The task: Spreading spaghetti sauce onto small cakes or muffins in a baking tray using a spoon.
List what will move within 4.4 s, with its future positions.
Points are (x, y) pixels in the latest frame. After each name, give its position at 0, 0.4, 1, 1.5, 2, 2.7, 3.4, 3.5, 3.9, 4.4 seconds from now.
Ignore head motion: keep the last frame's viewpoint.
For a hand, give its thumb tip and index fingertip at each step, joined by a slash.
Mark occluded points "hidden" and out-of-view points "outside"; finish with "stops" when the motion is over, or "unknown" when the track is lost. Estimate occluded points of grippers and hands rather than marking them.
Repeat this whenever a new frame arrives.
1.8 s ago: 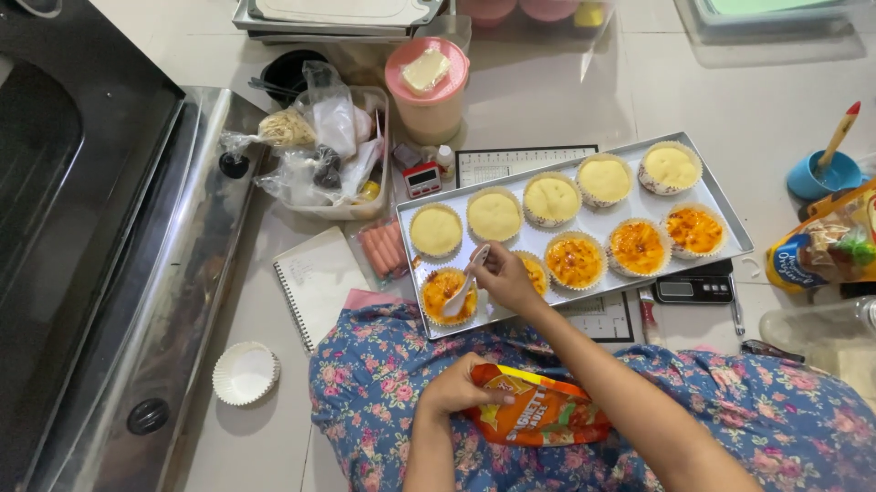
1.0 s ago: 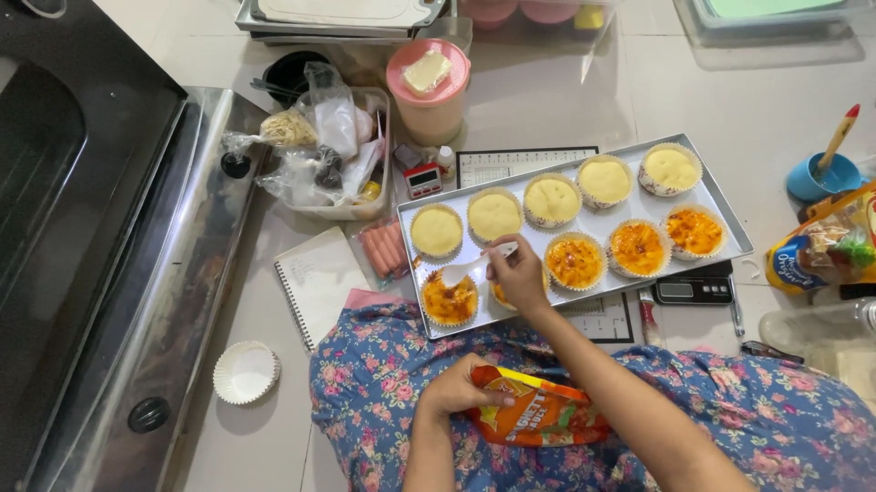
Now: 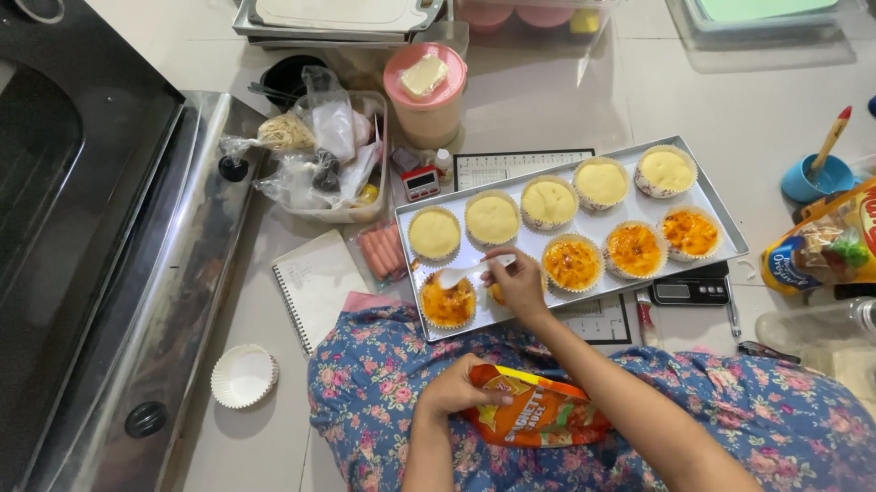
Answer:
white plastic spoon: (472, 271) (488, 271) (489, 274) (504, 261) (503, 264) (460, 274) (465, 269) (480, 270) (486, 284) (548, 271)
right hand: (490, 265)/(487, 257) (508, 261)/(506, 251) (506, 273)/(501, 267) (535, 256)/(527, 249) (530, 257)/(524, 250) (477, 266)/(469, 260) (476, 258)/(476, 254) (498, 259)/(496, 254) (510, 272)/(506, 264) (579, 266)/(573, 258)

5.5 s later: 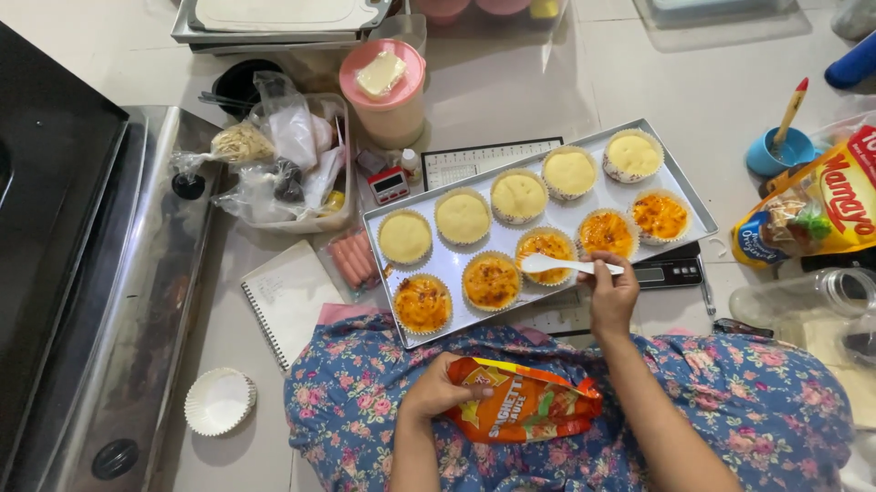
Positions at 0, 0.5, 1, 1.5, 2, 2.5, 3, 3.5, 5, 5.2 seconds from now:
white plastic spoon: (568, 265) (582, 261) (580, 274) (571, 242) (614, 260) (658, 254) (633, 254) (645, 241) (571, 273) (580, 276)
left hand: (486, 396)/(485, 386) (484, 392)/(480, 383) (484, 387)/(481, 380) (483, 388)/(481, 379) (484, 387)/(480, 378) (483, 383)/(480, 372) (481, 383)/(480, 372) (481, 383)/(478, 372) (482, 379)/(478, 367) (475, 375)/(473, 350)
right hand: (599, 262)/(598, 255) (612, 262)/(611, 255) (605, 272)/(602, 262) (590, 242)/(591, 233) (645, 259)/(645, 250) (690, 261)/(693, 252) (659, 258)/(661, 249) (676, 251)/(677, 244) (597, 284)/(595, 275) (605, 290)/(605, 280)

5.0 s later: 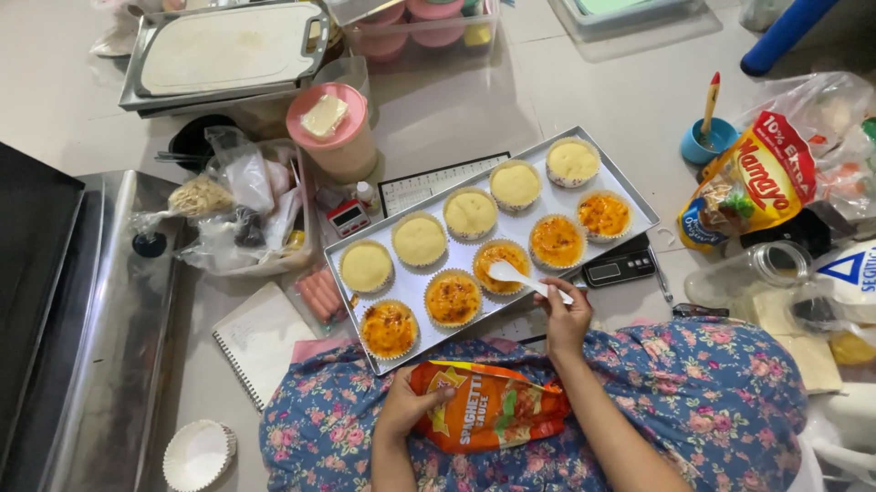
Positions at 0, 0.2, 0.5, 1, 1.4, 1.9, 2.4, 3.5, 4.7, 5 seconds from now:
white plastic spoon: (527, 280) (535, 282) (500, 290) (509, 300) (558, 296) (578, 291) (586, 234) (519, 283) (568, 255) (578, 255)
metal baking tray of small cakes: (490, 247) (490, 247) (490, 247) (490, 247) (490, 247) (491, 246) (484, 219) (487, 217) (496, 211) (503, 212)
left hand: (452, 396)/(448, 384) (443, 392)/(440, 368) (384, 359)/(397, 360) (341, 340)/(331, 331) (350, 320)/(345, 318) (354, 318)/(348, 316) (393, 315)/(383, 307) (403, 323)/(378, 313) (406, 320)/(404, 304) (434, 320)/(428, 307)
right hand: (552, 288)/(549, 279) (560, 292)/(559, 282) (518, 312)/(518, 296) (531, 321)/(523, 299) (533, 313)/(538, 309) (544, 297)/(561, 295) (547, 244)/(565, 240) (486, 319)/(507, 307) (560, 289)/(562, 280) (572, 288)/(574, 278)

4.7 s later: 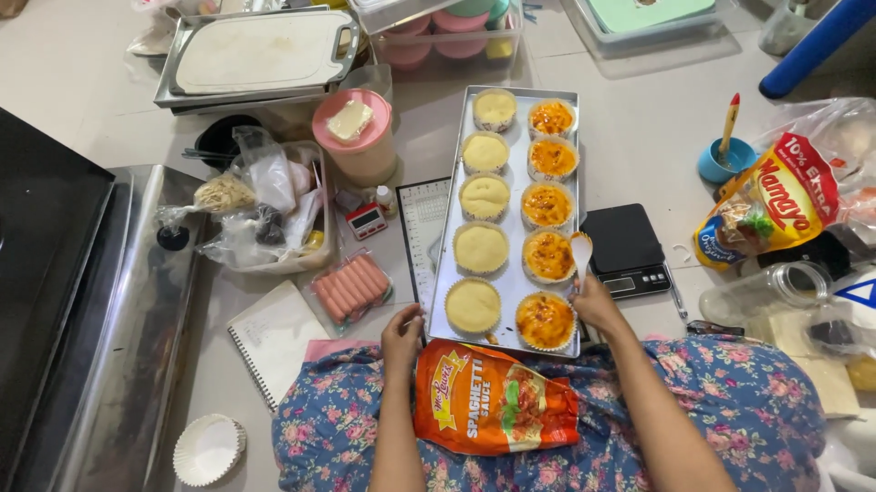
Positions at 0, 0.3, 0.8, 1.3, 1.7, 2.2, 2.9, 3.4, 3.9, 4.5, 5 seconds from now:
white plastic spoon: (582, 267) (592, 267) (614, 278) (649, 275) (563, 318) (573, 310) (647, 298) (672, 305) (501, 290) (511, 288) (505, 283)
metal baking tray of small cakes: (515, 219) (520, 220) (518, 222) (514, 228) (515, 226) (512, 227) (535, 228) (537, 228) (544, 226) stops
left hand: (420, 322)/(417, 306) (446, 324)/(441, 311) (458, 338)/(456, 335) (464, 337)/(459, 324) (473, 340)/(462, 315) (487, 346)/(473, 323) (481, 341)/(477, 320) (451, 319)/(450, 301) (451, 324)/(446, 310) (468, 334)/(461, 318) (464, 332)/(456, 318)
right hand: (572, 300)/(574, 291) (585, 299)/(586, 290) (595, 308)/(602, 306) (620, 297)/(628, 281) (549, 345)/(562, 356) (573, 338)/(581, 345) (634, 331)/(640, 322) (637, 331)/(652, 325) (521, 300)/(516, 292) (535, 293)/(532, 296) (531, 283)/(526, 284)

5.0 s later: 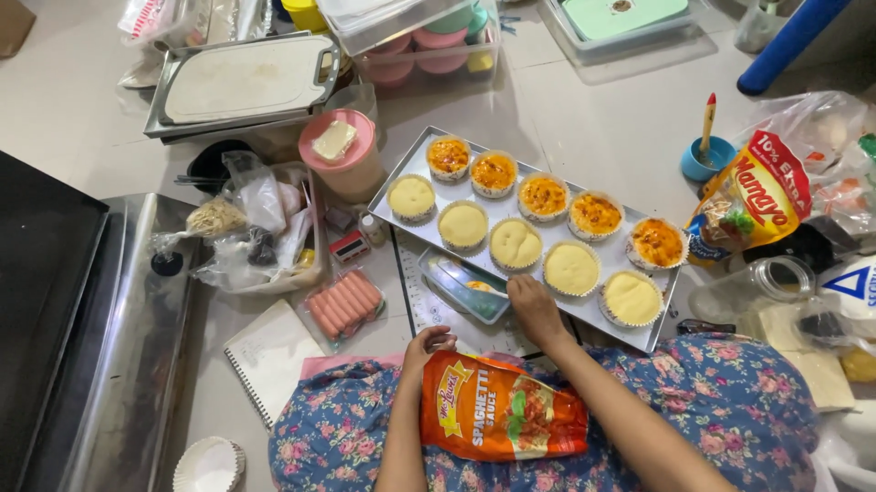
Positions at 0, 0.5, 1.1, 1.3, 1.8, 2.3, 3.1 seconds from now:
white plastic spoon: (493, 291) (510, 291) (525, 288) (531, 289) (537, 305) (538, 313) (553, 325)
metal baking tray of small cakes: (530, 234) (533, 236) (536, 240) (535, 240) (536, 243) (534, 253) (534, 265)
clear container with blue lid: (465, 286) (465, 286) (465, 286) (465, 286) (478, 300) (473, 314) hidden
left hand: (455, 342)/(447, 328) (449, 340)/(441, 326) (435, 336)/(428, 327) (447, 332)/(440, 322) (478, 324)/(443, 305) (474, 331)/(443, 308) (419, 349)/(407, 342)
right hand: (518, 290)/(513, 291) (536, 293)/(532, 296) (545, 303)/(535, 300) (548, 303)/(539, 304) (551, 310)/(544, 306) (550, 321)/(543, 317) (551, 322)/(550, 320)

